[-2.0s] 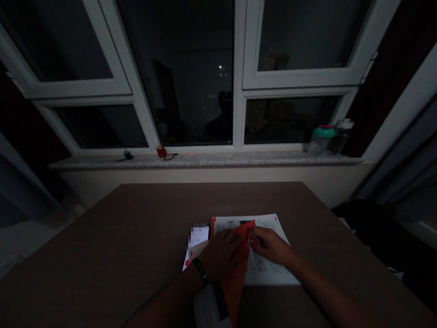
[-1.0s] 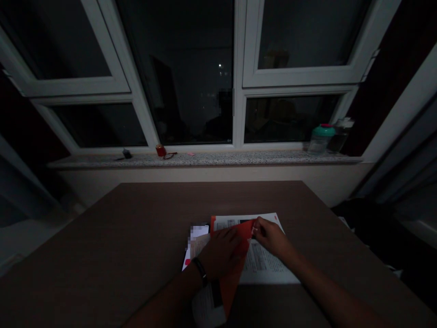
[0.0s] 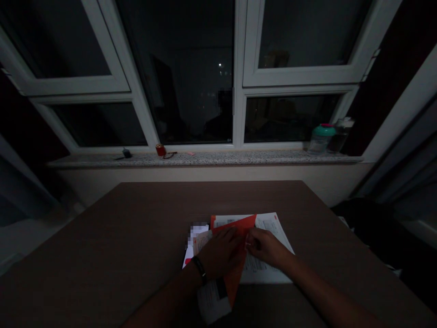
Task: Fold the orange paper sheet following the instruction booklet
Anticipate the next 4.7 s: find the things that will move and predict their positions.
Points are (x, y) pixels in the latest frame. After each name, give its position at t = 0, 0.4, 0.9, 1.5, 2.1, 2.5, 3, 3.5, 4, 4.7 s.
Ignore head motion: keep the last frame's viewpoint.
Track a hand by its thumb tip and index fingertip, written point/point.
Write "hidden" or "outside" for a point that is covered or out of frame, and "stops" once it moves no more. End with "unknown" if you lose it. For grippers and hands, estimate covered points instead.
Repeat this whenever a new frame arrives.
orange printed paper sheet: (231, 261) (231, 261) (231, 257) (232, 252) (234, 250) (235, 246) (234, 239) (234, 235) (234, 232) (232, 229)
small pink craft knife: (249, 243) (253, 234) (252, 234) (252, 234) (250, 239) (249, 244) (251, 240) (251, 236) (250, 235) (248, 243)
left hand: (240, 258)/(244, 242) (241, 258)/(245, 244) (240, 255)/(246, 243) (239, 252)/(243, 239) (238, 254)/(244, 238) (239, 257)/(244, 238) (239, 252)/(244, 238) (238, 250)/(244, 236) (238, 249)/(245, 240) (238, 253)/(241, 234)
right hand: (251, 246)/(254, 247) (256, 236)/(258, 237) (256, 237)/(256, 239) (253, 238)/(256, 239) (251, 242)/(254, 243) (250, 249)/(254, 249) (252, 243)/(255, 244) (252, 238)/(256, 240) (250, 237)/(252, 239) (248, 246)/(251, 247)

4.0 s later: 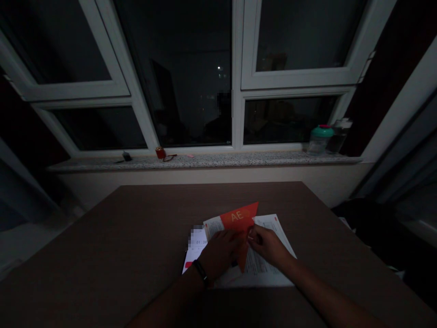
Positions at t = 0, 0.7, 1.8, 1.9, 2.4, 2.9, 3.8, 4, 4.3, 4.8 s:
orange printed paper sheet: (235, 235) (233, 231) (232, 229) (233, 230) (243, 247) (249, 249) (244, 243) (243, 243) (239, 244) (237, 242)
small pink craft knife: (251, 238) (248, 246) (253, 240) (259, 235) (258, 238) (259, 239) (256, 239) (255, 240) (258, 237) (265, 232)
left hand: (239, 252)/(245, 243) (239, 256)/(242, 236) (240, 254)/(241, 236) (241, 256)/(243, 239) (238, 255)/(242, 239) (243, 262)/(250, 254) (238, 252)/(239, 249) (239, 259)/(244, 242) stops
right hand: (251, 240)/(253, 242) (248, 249)/(252, 250) (256, 243)/(257, 244) (260, 237)/(260, 238) (259, 240)/(258, 240) (254, 246)/(250, 234) (256, 245)/(248, 231) (256, 247)/(247, 234) (258, 243)/(250, 231) (269, 239)/(259, 226)

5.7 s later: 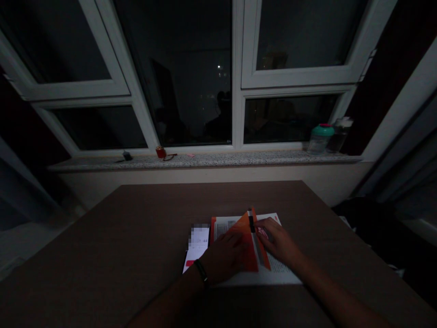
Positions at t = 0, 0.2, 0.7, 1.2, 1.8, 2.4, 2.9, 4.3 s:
orange printed paper sheet: (249, 246) (251, 247) (248, 243) (245, 240) stops
small pink craft knife: (263, 234) (260, 236) (254, 240) stops
left hand: (245, 267)/(250, 247) (244, 263)/(251, 250) (240, 258)/(254, 242) (239, 256)/(247, 242) (240, 259)/(247, 241) (240, 260)/(247, 240) (240, 260)/(247, 240) (241, 264)/(247, 242)
right hand: (261, 233)/(255, 229) (258, 235)/(252, 231) (255, 244)/(244, 231) (258, 248)/(248, 232) (257, 253)/(247, 232) (257, 262)/(246, 232) (255, 264)/(244, 233) (257, 250)/(248, 236)

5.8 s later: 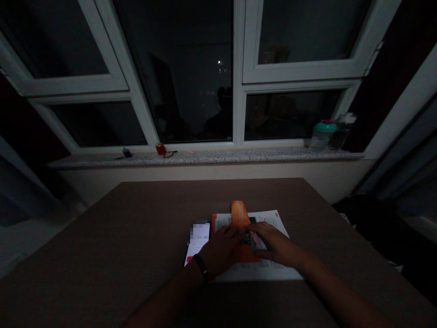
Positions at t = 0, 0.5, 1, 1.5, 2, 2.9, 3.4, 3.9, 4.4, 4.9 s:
small pink craft knife: (256, 239) (255, 238) (257, 243) (256, 233) (256, 234) (257, 229) (255, 235) (259, 229) (258, 228) (256, 236)
left hand: (239, 254)/(247, 237) (239, 256)/(248, 238) (238, 255)/(248, 238) (238, 256)/(248, 238) (239, 257)/(247, 237) (237, 255)/(247, 237) (241, 258)/(247, 241) (241, 259)/(248, 239) (240, 258)/(248, 239) (234, 247)/(249, 239)
right hand: (259, 255)/(247, 230) (259, 259)/(247, 231) (259, 258)/(250, 238) (256, 240)/(251, 231) (257, 249)/(250, 230) (255, 235)/(251, 224) (254, 252)/(248, 231) (256, 234)/(253, 225) (256, 234)/(253, 225) (256, 247)/(248, 234)

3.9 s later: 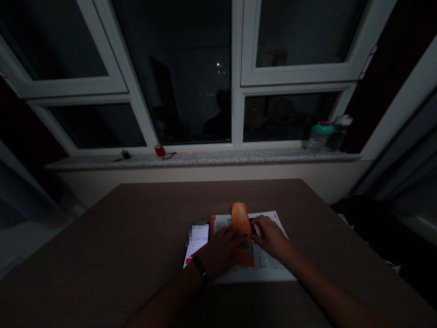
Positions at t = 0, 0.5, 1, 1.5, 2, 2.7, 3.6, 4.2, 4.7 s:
orange printed paper sheet: (241, 238) (241, 237) (241, 238) (241, 238) (240, 237) (240, 238) (226, 238) stops
small pink craft knife: (257, 230) (257, 229) (255, 237) (256, 239) (255, 236) (255, 231) (254, 237) (253, 238) (261, 230)
left hand: (240, 260)/(247, 241) (239, 259)/(247, 241) (233, 248)/(248, 240) (236, 251)/(247, 241) (235, 252)/(247, 240) (235, 251)/(246, 240) (239, 249)/(242, 242) (238, 255)/(244, 243) (236, 247)/(243, 242)
right hand: (255, 235)/(252, 226) (254, 235)/(252, 226) (255, 248)/(247, 235) (255, 249)/(248, 236) (255, 249)/(248, 232) (255, 248)/(248, 222) (252, 242)/(246, 231) (254, 245)/(244, 233) (261, 231)/(254, 224)

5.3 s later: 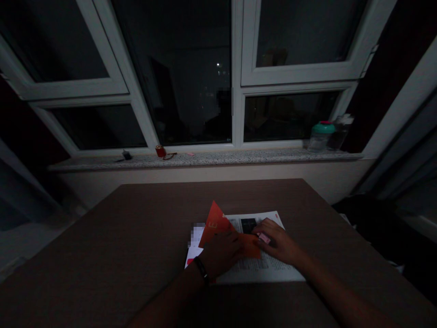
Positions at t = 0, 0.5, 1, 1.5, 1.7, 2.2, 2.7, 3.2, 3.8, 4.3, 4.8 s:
orange printed paper sheet: (225, 233) (225, 232) (225, 231) (227, 231) (228, 232) (230, 236) (242, 242) stops
small pink craft knife: (264, 238) (263, 240) (262, 240) (266, 231) (266, 229) (262, 232) (257, 231) (255, 236) (255, 237) (254, 243) (255, 251)
left hand: (244, 254)/(243, 251) (236, 243)/(239, 245) (235, 242)/(239, 243) (243, 250)/(250, 240) (241, 249)/(247, 240) (244, 251)/(249, 241) (244, 263)/(248, 242) (240, 256)/(247, 239) (240, 255)/(247, 239) (243, 261)/(248, 239) (244, 258)/(246, 239)
right hand: (258, 241)/(253, 236) (254, 241)/(255, 244) (253, 240)/(254, 243) (261, 229)/(258, 231) (262, 228)/(259, 228) (259, 234)/(254, 229) (259, 234)/(254, 230) (254, 238)/(256, 237) (254, 240)/(258, 239) (255, 246)/(258, 244) (257, 258)/(262, 254)

